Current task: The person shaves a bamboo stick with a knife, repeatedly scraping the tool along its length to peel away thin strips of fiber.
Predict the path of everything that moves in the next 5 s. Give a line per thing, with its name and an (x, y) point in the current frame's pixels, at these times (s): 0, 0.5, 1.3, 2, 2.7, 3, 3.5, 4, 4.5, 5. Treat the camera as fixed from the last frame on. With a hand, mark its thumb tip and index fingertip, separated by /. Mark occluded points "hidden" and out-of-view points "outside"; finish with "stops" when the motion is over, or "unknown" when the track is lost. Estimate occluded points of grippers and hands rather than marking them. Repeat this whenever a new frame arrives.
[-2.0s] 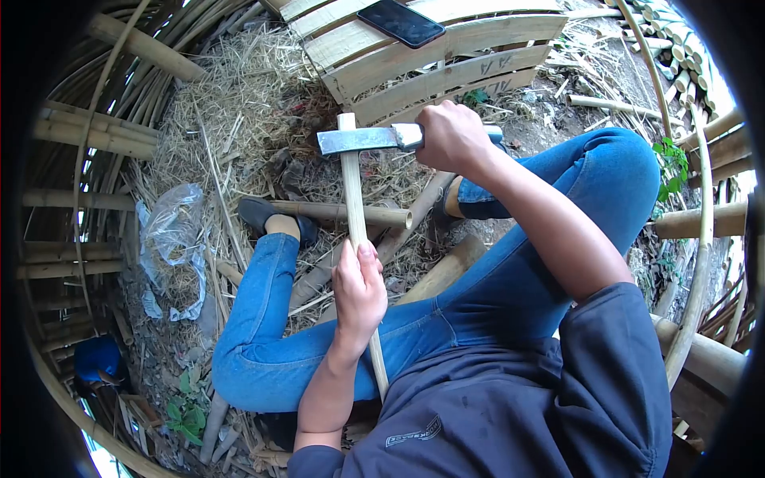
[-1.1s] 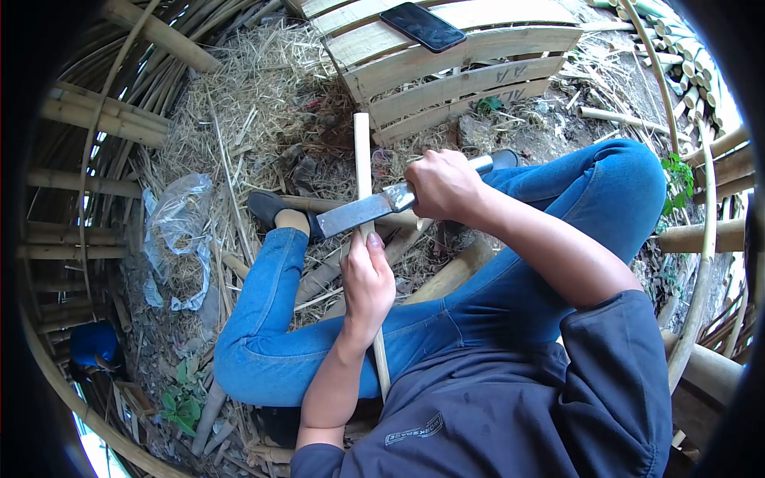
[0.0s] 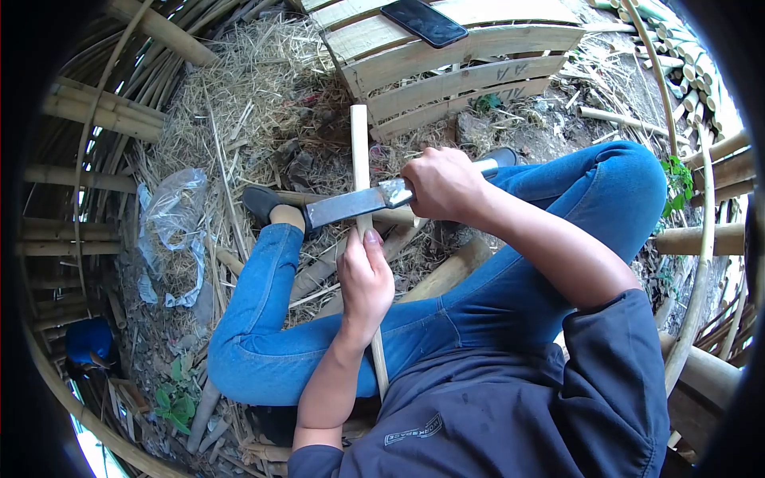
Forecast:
square-tipped metal knife: (384, 196) (410, 140) (376, 175) (396, 158) (403, 132) (380, 196) (394, 171) (405, 132) (379, 200) (398, 149)
right hand: (417, 194)/(419, 186) (447, 151)/(448, 145) (396, 193)/(410, 184) (429, 157)/(431, 157) (435, 142)/(437, 138) (416, 195)/(415, 186) (428, 171)/(427, 164) (441, 142)/(442, 136) (414, 192)/(415, 187) (435, 151)/(436, 148)

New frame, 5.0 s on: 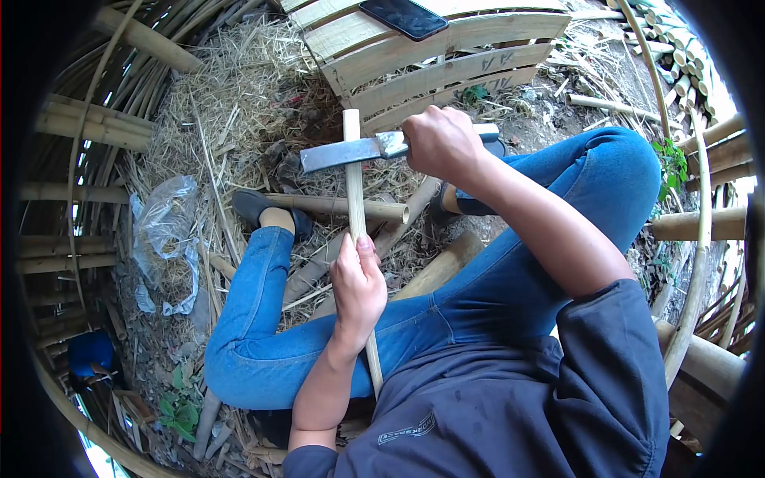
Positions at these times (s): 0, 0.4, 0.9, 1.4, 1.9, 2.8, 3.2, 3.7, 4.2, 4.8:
pale split bamboo stick: (357, 225) (368, 227) (341, 221) (344, 222) (347, 222) (338, 229) (339, 221) (349, 223) (338, 221) (333, 221)
square-tipped metal knife: (380, 146) (394, 109) (378, 157) (373, 185) (387, 138) (377, 197) (382, 169) (391, 133) (398, 103) (375, 189)
left hand: (363, 234)/(371, 250) (374, 238)/(380, 253) (347, 231)/(358, 244) (349, 229)/(357, 243) (352, 232)/(360, 243) (344, 229)/(354, 241) (345, 229)/(354, 243) (355, 232)/(361, 247) (343, 231)/(354, 242) (337, 225)/(348, 236)
right hand: (417, 146)/(419, 143) (432, 118)/(432, 114) (416, 160)/(416, 154) (410, 176)/(410, 170) (423, 136)/(423, 133) (414, 190)/(413, 183) (419, 164)/(418, 159) (425, 132)/(427, 130) (430, 117)/(431, 112) (410, 184)/(411, 178)

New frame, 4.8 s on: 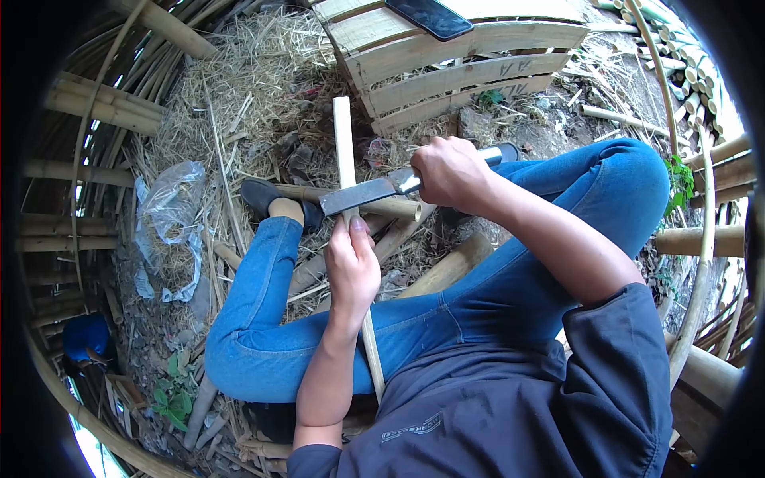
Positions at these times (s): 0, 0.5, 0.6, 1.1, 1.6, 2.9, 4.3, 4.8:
square-tipped metal knife: (393, 184) (398, 172) (411, 142) (415, 112) (396, 178) (389, 164) (431, 92) (406, 118)
left hand: (354, 217)/(365, 229) (356, 219)/(366, 232) (355, 220)/(365, 235) (364, 222)/(372, 236) (361, 221)/(356, 227) (359, 206)/(373, 222) (363, 215)/(377, 234) (339, 209)/(359, 221)
right hand: (429, 181)/(430, 175) (436, 167)/(435, 160) (445, 144)/(443, 142) (449, 128)/(450, 120) (434, 180)/(437, 172) (427, 165)/(427, 160) (454, 112)/(459, 109) (398, 139)/(424, 163)

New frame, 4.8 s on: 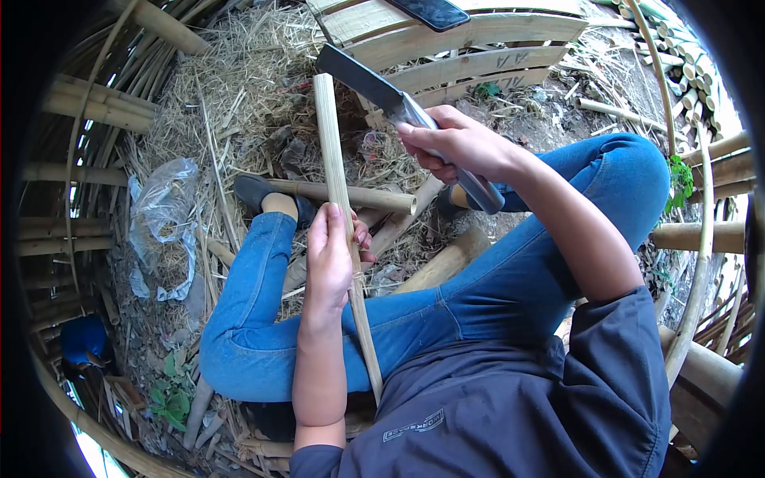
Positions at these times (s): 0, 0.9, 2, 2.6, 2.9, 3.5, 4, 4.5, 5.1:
pale split bamboo stick: (341, 206) (349, 212) (352, 209) (355, 209) (350, 208) (362, 208) (356, 213) (334, 209) (338, 208)
square-tipped metal knife: (402, 109) (385, 174) (401, 125) (396, 102) (370, 182) (388, 142) (394, 120) (389, 140) (386, 156)
left hand: (332, 203)/(353, 216) (336, 207)/(357, 225) (343, 210)/(366, 236) (345, 206)/(369, 228) (347, 205)/(366, 223) (365, 213)/(379, 230) (366, 227)/(374, 216) (346, 227)/(353, 213) (343, 218)/(358, 217)
right hand: (393, 131)/(420, 155) (416, 161)/(419, 161) (433, 113)/(432, 113) (411, 134)/(426, 123) (404, 196)/(417, 179) (431, 146)/(431, 141) (428, 141)/(420, 129) (421, 155)/(416, 140) (415, 170)/(417, 158)

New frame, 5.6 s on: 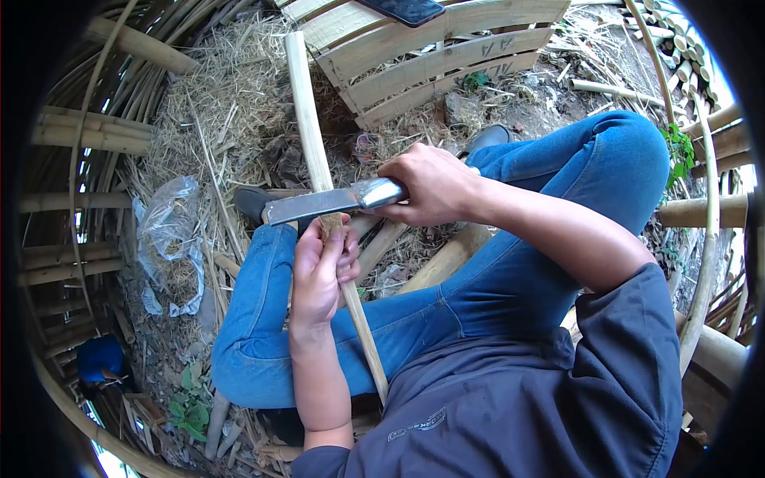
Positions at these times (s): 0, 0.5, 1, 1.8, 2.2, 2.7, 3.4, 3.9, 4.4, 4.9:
pale split bamboo stick: (331, 221) (334, 214) (346, 209) (328, 214) (325, 211) (330, 217) (335, 220) (328, 217) (338, 212) (330, 215)
square-tipped metal knife: (357, 196) (357, 181) (360, 172) (366, 176) (381, 129) (360, 186) (370, 176) (362, 183) (379, 129) (362, 182)
left hand: (339, 224)/(347, 216) (332, 232)/(350, 226) (348, 226)/(365, 218) (326, 222)/(349, 248) (325, 228)/(348, 252) (327, 219)/(348, 239) (330, 222)/(353, 248) (327, 221)/(347, 242) (344, 232)/(360, 250) (324, 215)/(347, 234)
right hand: (378, 212)/(397, 195) (374, 200)/(393, 182) (374, 193)/(393, 177) (411, 173)/(410, 165) (424, 134)/(425, 130) (399, 182)/(402, 172) (414, 161)/(411, 154) (406, 176)/(404, 169) (422, 136)/(424, 131) (405, 178)/(404, 171)

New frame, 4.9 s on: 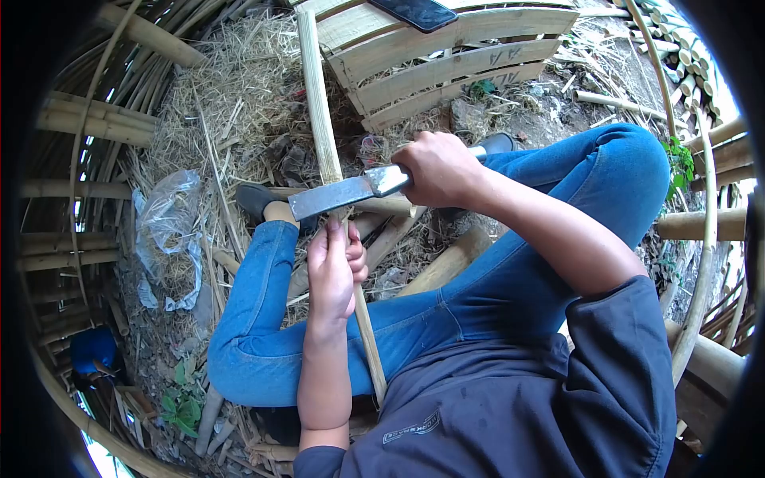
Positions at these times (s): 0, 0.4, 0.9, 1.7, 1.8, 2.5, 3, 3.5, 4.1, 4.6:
pale split bamboo stick: (337, 215) (342, 208) (343, 205) (346, 209) (348, 210) (348, 209) (353, 209) (347, 208) (355, 211) (365, 212)
square-tipped metal knife: (369, 184) (380, 164) (384, 132) (381, 161) (388, 131) (378, 172) (396, 122) (366, 168) (381, 170) (409, 114)
left hand: (331, 215)/(353, 234) (343, 219)/(353, 244) (340, 217)/(358, 237) (349, 229)/(364, 249) (353, 233)/(367, 253) (351, 227)/(366, 245) (357, 233)/(372, 252) (350, 224)/(362, 236) (360, 226)/(366, 237) (369, 231)/(373, 242)
right hand: (412, 181)/(411, 175) (421, 168)/(420, 162) (399, 153)/(418, 150) (424, 164)/(421, 158) (428, 143)/(426, 140) (416, 178)/(413, 169) (434, 135)/(433, 132) (391, 184)/(391, 167) (423, 169)/(423, 163) (443, 124)/(446, 121)

